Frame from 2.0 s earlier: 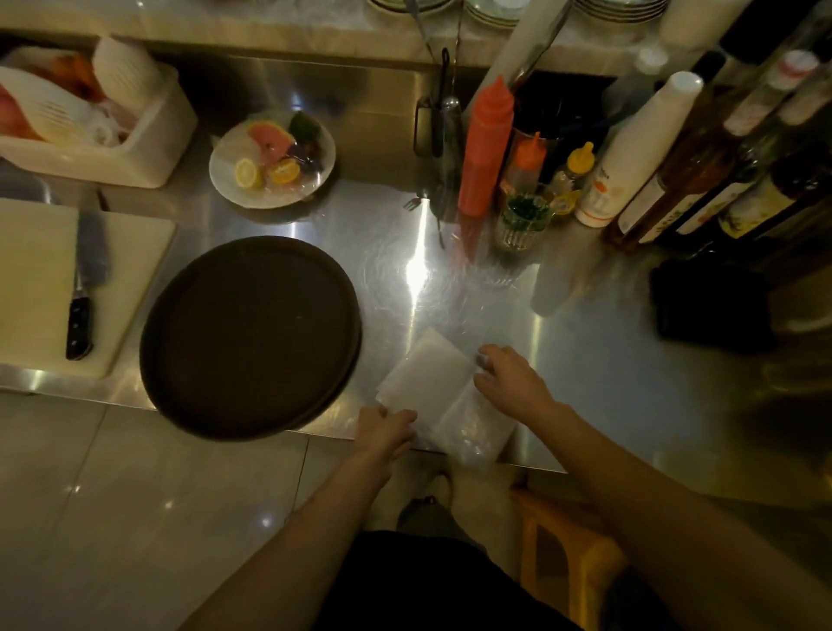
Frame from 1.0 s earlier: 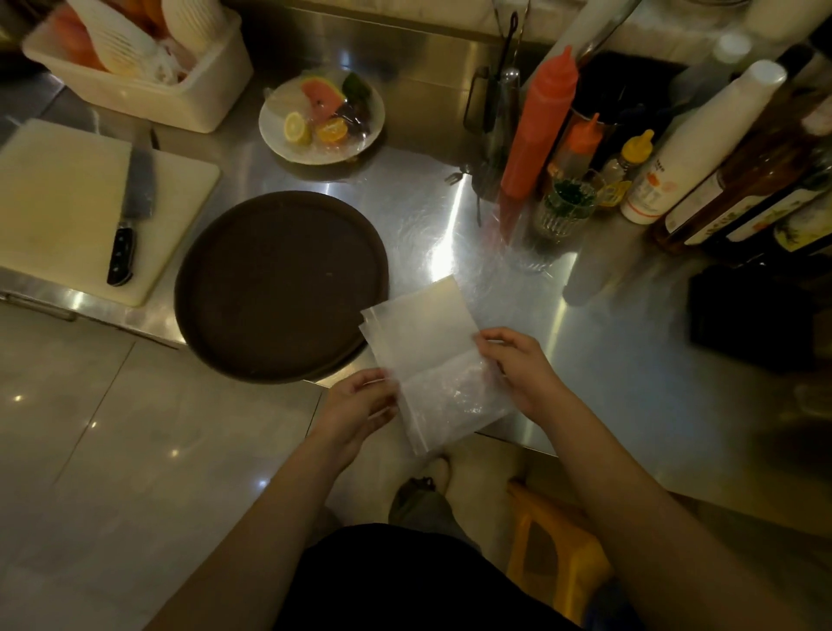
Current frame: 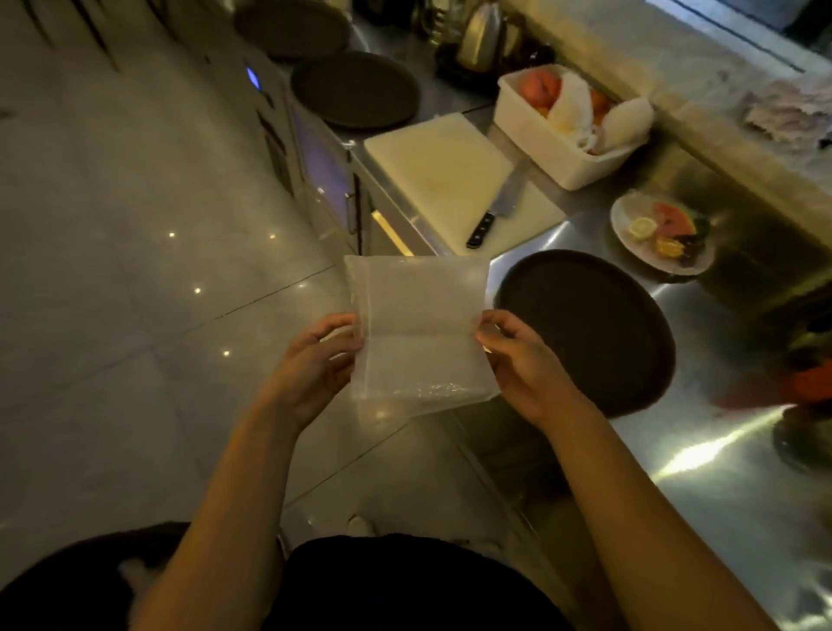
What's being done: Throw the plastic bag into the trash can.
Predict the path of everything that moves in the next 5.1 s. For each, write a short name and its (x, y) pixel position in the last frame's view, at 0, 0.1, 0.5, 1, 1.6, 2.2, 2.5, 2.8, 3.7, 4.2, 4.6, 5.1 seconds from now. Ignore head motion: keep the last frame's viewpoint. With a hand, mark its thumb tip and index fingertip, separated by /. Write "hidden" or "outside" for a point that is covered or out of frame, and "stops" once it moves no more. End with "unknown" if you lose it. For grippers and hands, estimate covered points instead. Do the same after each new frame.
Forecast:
clear plastic bag: (419, 332) (383, 336) (260, 392) (258, 387) (292, 439) outside outside outside outside outside outside outside
left hand: (362, 344)/(365, 324) (318, 342)/(319, 327) (194, 384)/(191, 385) (179, 383)/(194, 368) (238, 437)/(248, 440) outside outside outside outside outside outside outside
right hand: (477, 331)/(467, 318) (438, 326)/(427, 312) (338, 320)/(322, 321) (262, 320)/(245, 300) (224, 414)/(228, 419) (98, 575)/(104, 572) outside outside outside (51, 620)/(38, 608) (97, 611)/(84, 609) outside

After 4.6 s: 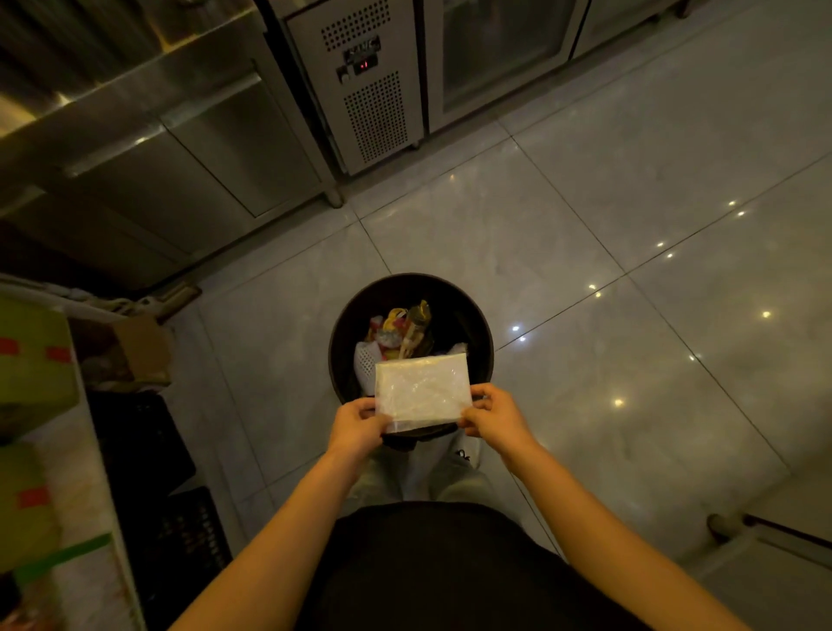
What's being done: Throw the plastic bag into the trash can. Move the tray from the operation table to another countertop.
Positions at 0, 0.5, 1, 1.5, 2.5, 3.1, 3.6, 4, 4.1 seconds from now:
clear plastic bag: (422, 392) (375, 342) (332, 372) (332, 372) hidden hidden hidden hidden hidden
left hand: (387, 420)/(387, 406) (367, 371)/(362, 353) (354, 368)/(346, 343) (381, 351)/(385, 327) outside outside outside outside outside
right hand: (466, 414)/(464, 394) (430, 376)/(445, 356) (419, 383)/(449, 369) (433, 371)/(458, 355) outside outside outside outside outside

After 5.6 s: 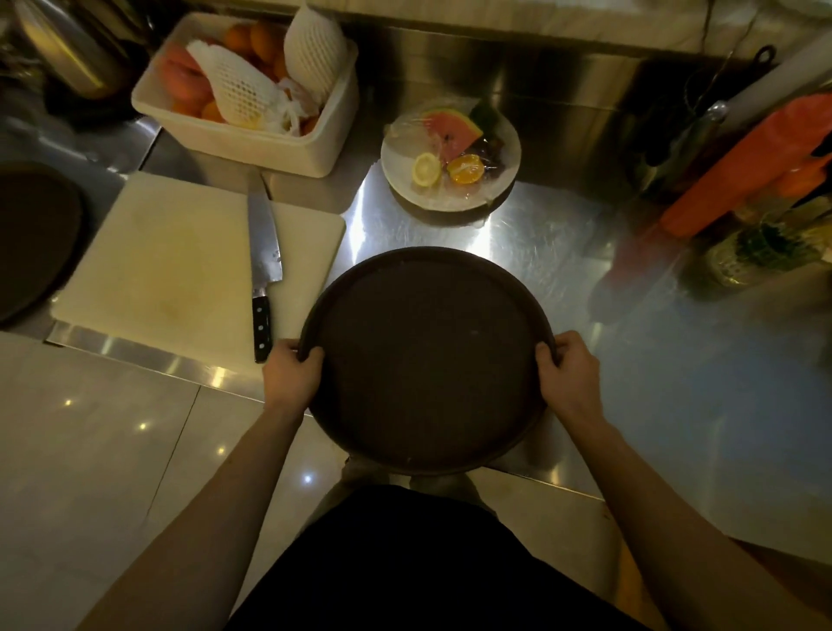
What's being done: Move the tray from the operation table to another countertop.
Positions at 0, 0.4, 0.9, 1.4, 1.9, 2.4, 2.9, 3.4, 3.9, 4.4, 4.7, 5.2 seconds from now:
round dark brown tray: (428, 360) (350, 358) (126, 457) outside outside outside outside (1, 255) (8, 255) (14, 257) (9, 259) (22, 248)
left hand: (319, 349)/(305, 346) (219, 376)/(208, 369) outside outside outside outside outside outside outside outside outside outside
right hand: (541, 343)/(545, 349) (468, 316)/(474, 321) (225, 374)/(236, 377) (18, 440)/(34, 441) outside/(10, 318) (54, 227)/(64, 232) (50, 217)/(66, 219) (55, 233)/(69, 235) (52, 238)/(76, 234) (50, 254)/(71, 239) (43, 260)/(69, 244) outside/(10, 247)

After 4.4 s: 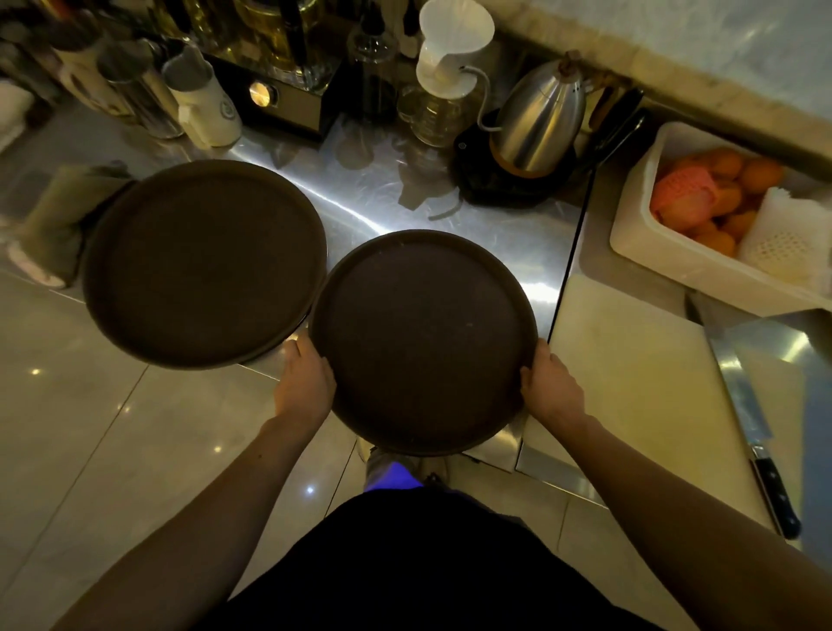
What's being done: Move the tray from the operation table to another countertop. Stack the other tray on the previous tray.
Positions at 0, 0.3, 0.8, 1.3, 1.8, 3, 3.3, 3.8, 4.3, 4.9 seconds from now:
round dark brown tray: (204, 264) (204, 264) (204, 264) (204, 264) (204, 264) (217, 264) (214, 264) (190, 252) (137, 278) (227, 353)
left hand: (324, 361)/(309, 337) (340, 383)/(310, 346) (370, 422)/(345, 379) (272, 429)/(261, 398) (69, 474)/(79, 433) (111, 315)/(108, 296) (104, 323)/(110, 295) (71, 317)/(71, 284) outside (92, 327)/(95, 289)
right hand: (524, 366)/(531, 346) (527, 375)/(538, 354) (506, 398)/(508, 360) (375, 400)/(379, 360) (156, 434)/(168, 387) (300, 229)/(303, 208) (307, 229)/(302, 210) (300, 212)/(288, 195) (280, 256)/(269, 226) (376, 382)/(382, 349)

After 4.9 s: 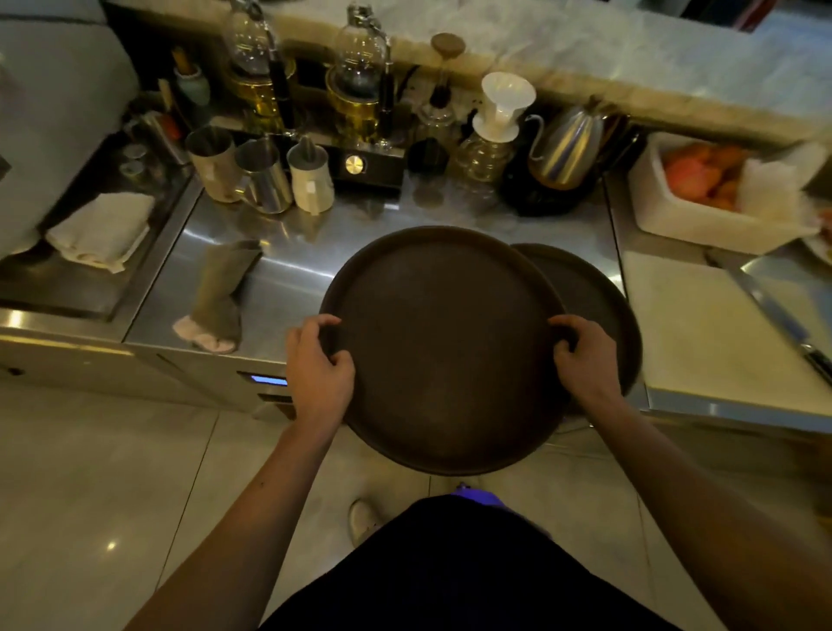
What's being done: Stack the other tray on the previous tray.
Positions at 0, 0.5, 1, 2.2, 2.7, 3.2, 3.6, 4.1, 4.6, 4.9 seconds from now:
round dark brown tray: (445, 349) (542, 331) (557, 327) (545, 328) (546, 329) (547, 330) (543, 333) (540, 332) (550, 315) (521, 299)
left hand: (340, 350)/(338, 319) (451, 320)/(453, 293) (475, 311)/(466, 295) (464, 324)/(459, 301) (467, 327)/(457, 302) (466, 328)/(459, 305) (463, 326)/(451, 326) (451, 302)/(448, 322) (444, 280)/(440, 296) (392, 273)/(394, 278)
right hand: (568, 341)/(558, 318) (636, 341)/(626, 320) (644, 331)/(630, 315) (623, 355)/(635, 326) (620, 353)/(632, 322) (619, 359)/(635, 321) (623, 349)/(633, 344) (630, 336)/(628, 340) (647, 309)/(644, 313) (636, 290)/(641, 281)

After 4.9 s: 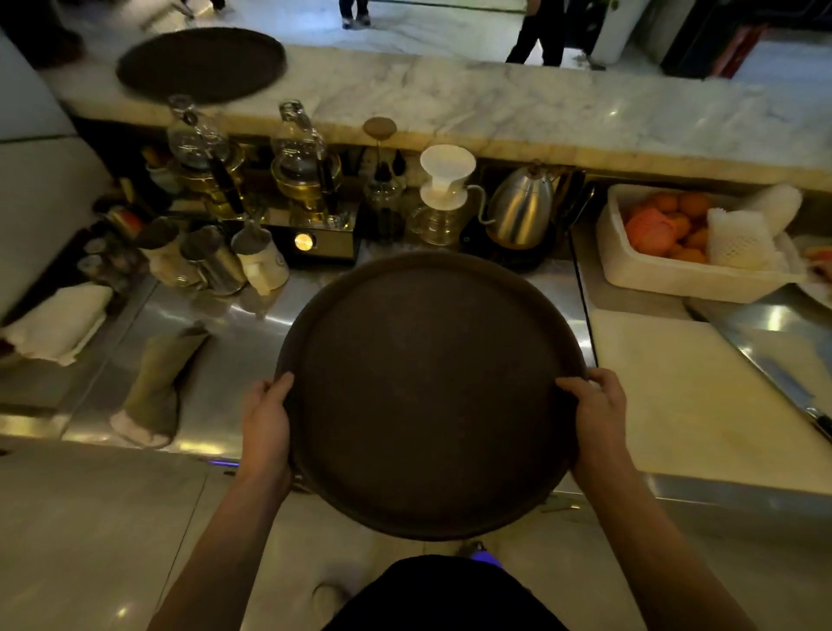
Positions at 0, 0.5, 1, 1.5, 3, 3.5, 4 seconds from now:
round dark brown tray: (430, 394) (183, 406) (92, 296) (106, 159) (189, 30) (200, 59) (196, 60)
left hand: (289, 373)/(298, 375) outside outside outside (104, 35)/(102, 35) (114, 59)/(121, 61) (117, 64)/(117, 66)
right hand: (559, 378)/(565, 366) (355, 385)/(374, 351) (274, 250)/(294, 221) (275, 121)/(294, 103) (265, 24)/(281, 22) (277, 52)/(285, 53) (271, 58)/(278, 54)

